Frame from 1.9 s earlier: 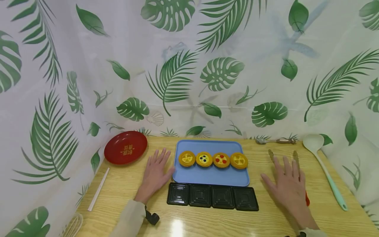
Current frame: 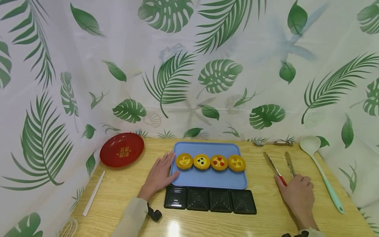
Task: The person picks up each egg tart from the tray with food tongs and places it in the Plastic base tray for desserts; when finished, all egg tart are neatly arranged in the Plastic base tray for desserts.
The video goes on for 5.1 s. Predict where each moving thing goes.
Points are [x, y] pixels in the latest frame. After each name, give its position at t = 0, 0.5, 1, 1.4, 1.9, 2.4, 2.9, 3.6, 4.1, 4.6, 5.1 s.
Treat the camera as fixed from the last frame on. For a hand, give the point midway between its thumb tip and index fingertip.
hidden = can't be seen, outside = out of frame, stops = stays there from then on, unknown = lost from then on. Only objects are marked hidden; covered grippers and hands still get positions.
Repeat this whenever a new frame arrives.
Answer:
metal food tongs with red handles: [287, 178] [286, 177] [273, 169] [263, 175] [259, 177] [258, 177] [258, 177] [263, 174] [244, 176] [224, 183] [205, 196]
egg tart with yellow fruit chunks: [237, 163] [237, 163] [237, 163] [237, 163] [237, 163] [237, 163] [237, 164] [240, 158] [221, 163] [199, 174] [180, 191]
right hand: [284, 175] [281, 175] [270, 170] [262, 176] [258, 178] [257, 178] [258, 175] [261, 172] [246, 173] [227, 179] [209, 191]

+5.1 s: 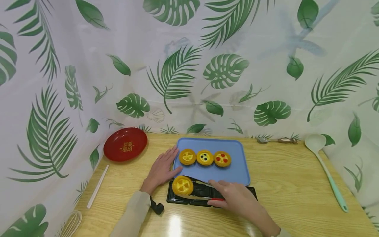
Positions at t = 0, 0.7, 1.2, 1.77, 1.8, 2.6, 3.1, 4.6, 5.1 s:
metal food tongs with red handles: [208, 192] [204, 194] [203, 194] [220, 182] [221, 182] [243, 170] stops
right hand: [212, 187] [208, 188] [209, 188] [223, 178] [224, 177] [243, 167] [244, 171] [244, 171] [247, 172]

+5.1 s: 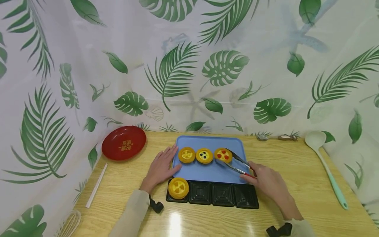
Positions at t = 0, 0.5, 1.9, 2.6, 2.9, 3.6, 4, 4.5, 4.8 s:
metal food tongs with red handles: [245, 169] [246, 169] [226, 198] [226, 197] [228, 190] [232, 176] [230, 171] [227, 168] [226, 167]
egg tart with red strawberries: [223, 155] [222, 157] [201, 189] stops
right hand: [246, 170] [248, 171] [229, 193] [228, 191] [231, 186] [235, 175] [233, 170] [230, 166] [229, 165]

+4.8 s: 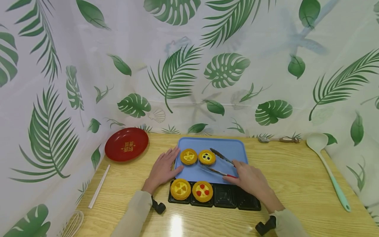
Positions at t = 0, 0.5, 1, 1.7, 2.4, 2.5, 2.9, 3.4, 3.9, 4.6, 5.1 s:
metal food tongs with red handles: [227, 169] [227, 168] [231, 170] [243, 179] [255, 203] [254, 205] [252, 206] [250, 206] [250, 205] [249, 192] [238, 180]
egg tart with blueberries: [207, 157] [207, 157] [211, 159] [219, 166] [230, 189] [229, 191] [227, 192] stops
right hand: [231, 166] [230, 166] [234, 171] [245, 178] [255, 201] [255, 202] [253, 203] [251, 203] [252, 206] [251, 194] [242, 183]

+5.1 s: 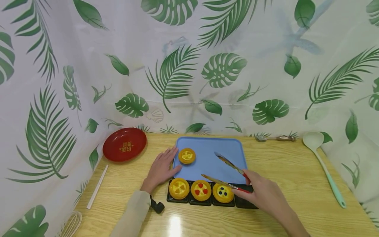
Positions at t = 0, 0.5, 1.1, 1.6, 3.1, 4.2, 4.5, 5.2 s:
metal food tongs with red handles: [235, 179] [228, 167] [214, 162] [209, 161] [241, 166] [277, 211] [278, 216] [275, 213]
egg tart with yellow fruit slices: [187, 156] [187, 156] [187, 156] [187, 156] [214, 156] [250, 189] [250, 194] [248, 194]
right hand: [240, 182] [232, 170] [220, 165] [214, 163] [241, 167] [276, 209] [275, 213] [274, 214]

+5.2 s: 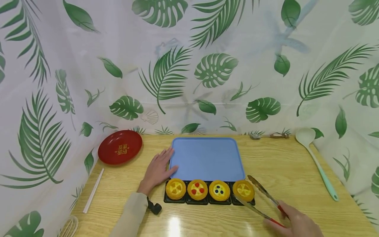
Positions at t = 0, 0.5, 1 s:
metal food tongs with red handles: [270, 209] [268, 183] [276, 165]
right hand: [269, 209] [264, 183] [273, 168]

